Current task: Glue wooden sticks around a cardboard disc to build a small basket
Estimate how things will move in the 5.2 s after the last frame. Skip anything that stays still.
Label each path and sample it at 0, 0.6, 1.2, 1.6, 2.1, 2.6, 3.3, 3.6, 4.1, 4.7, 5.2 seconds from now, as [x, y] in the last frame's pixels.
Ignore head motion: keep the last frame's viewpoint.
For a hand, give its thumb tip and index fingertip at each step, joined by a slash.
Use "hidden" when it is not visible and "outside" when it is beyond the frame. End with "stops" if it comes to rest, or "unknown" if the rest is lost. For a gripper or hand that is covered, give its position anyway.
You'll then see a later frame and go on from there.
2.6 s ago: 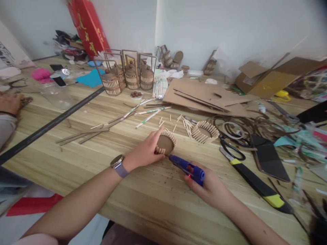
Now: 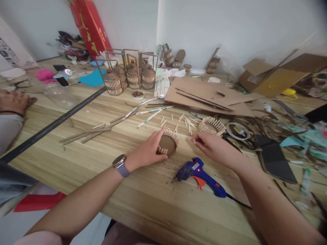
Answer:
blue hot glue gun: [197, 171] [197, 171] [197, 171] [197, 171] [197, 171] [197, 171] [197, 171] [196, 171] [202, 160] [205, 164] [200, 165]
short wooden stick: [194, 141] [171, 155] [169, 154] stops
right hand: [194, 142]/[192, 145] [175, 152]/[171, 155] [171, 148]/[170, 152] [172, 147]/[170, 152] [172, 147]/[170, 152] [171, 149]/[170, 152] [186, 152]/[183, 150] [204, 181]/[206, 179] [208, 173]/[211, 169] [195, 168]/[192, 164] [191, 169]/[186, 165]

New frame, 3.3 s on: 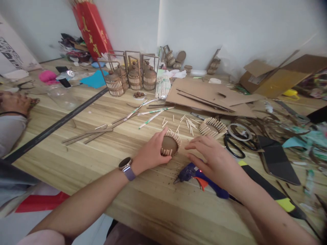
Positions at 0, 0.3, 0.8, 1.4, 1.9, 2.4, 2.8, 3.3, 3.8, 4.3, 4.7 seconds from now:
blue hot glue gun: [195, 173] [198, 171] [205, 161] [208, 164] [202, 166] [201, 165] [200, 165] [200, 165] [200, 165] [200, 165] [207, 164]
right hand: [188, 152]/[185, 151] [206, 182]/[209, 180] [211, 174]/[213, 169] [197, 169]/[194, 165] [194, 169]/[188, 166] [193, 169]/[189, 167] [192, 168]/[189, 167] [192, 169]/[189, 166] [192, 168]/[190, 168] [191, 168]/[192, 170] [202, 168]/[201, 170]

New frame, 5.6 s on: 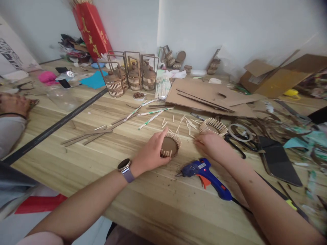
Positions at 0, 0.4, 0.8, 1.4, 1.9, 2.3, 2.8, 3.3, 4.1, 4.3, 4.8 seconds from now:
short wooden stick: hidden [193, 142] [192, 142] [195, 146] [175, 156] stops
right hand: [195, 140]/[196, 146] [197, 144]/[191, 142] [198, 145]/[192, 145] [193, 147]/[193, 149] [177, 151]/[176, 154] [175, 151]/[174, 153] [175, 150]/[175, 152] stops

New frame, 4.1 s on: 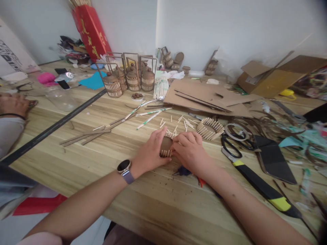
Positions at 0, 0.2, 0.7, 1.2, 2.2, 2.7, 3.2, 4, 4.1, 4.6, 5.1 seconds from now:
blue hot glue gun: [184, 171] [184, 171] [184, 171] [184, 171] [206, 159] [208, 166] [200, 169] stops
right hand: [173, 148]/[174, 151] [173, 148]/[174, 151] [173, 148]/[174, 150] [173, 150]/[171, 148] [210, 172]/[211, 168] [199, 173]/[194, 170] [193, 173]/[194, 176] stops

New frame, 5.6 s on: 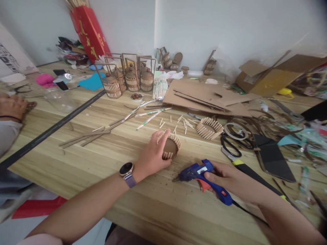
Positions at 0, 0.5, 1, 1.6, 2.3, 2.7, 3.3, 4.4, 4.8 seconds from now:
short wooden stick: hidden hidden [192, 138] [176, 155] [173, 155] [173, 155] [173, 156] hidden hidden
left hand: [167, 158]/[170, 130] [168, 158]/[170, 130] [168, 158]/[171, 130] [169, 158]/[171, 130] [169, 157]/[171, 129] [169, 157]/[171, 129] [172, 164]/[172, 131] [165, 156]/[169, 128] [165, 156]/[167, 126]
right hand: [201, 172]/[203, 179] [192, 135]/[185, 136] [192, 139]/[188, 138] [178, 150]/[177, 154] [175, 150]/[174, 153] [175, 147]/[174, 151] [176, 149]/[175, 151] [191, 152]/[192, 153] [209, 184]/[209, 181]

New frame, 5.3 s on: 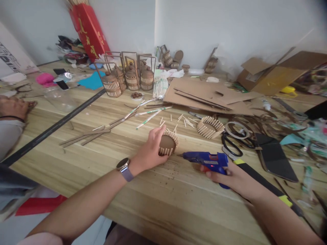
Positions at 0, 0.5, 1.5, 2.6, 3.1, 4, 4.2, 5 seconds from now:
blue hot glue gun: [209, 161] [200, 164] [199, 164] [208, 161] [198, 175] stops
small bunch of short wooden sticks: [188, 122] [188, 122] [188, 122] [188, 122] [188, 122] [187, 139] [189, 143] [196, 150]
right hand: [203, 172]/[199, 169] [193, 169]/[191, 168] [192, 168]/[188, 164] [199, 166]/[199, 170] [196, 161]/[202, 171] [189, 141]/[183, 142] [193, 145]/[187, 140] [195, 143]/[193, 144]

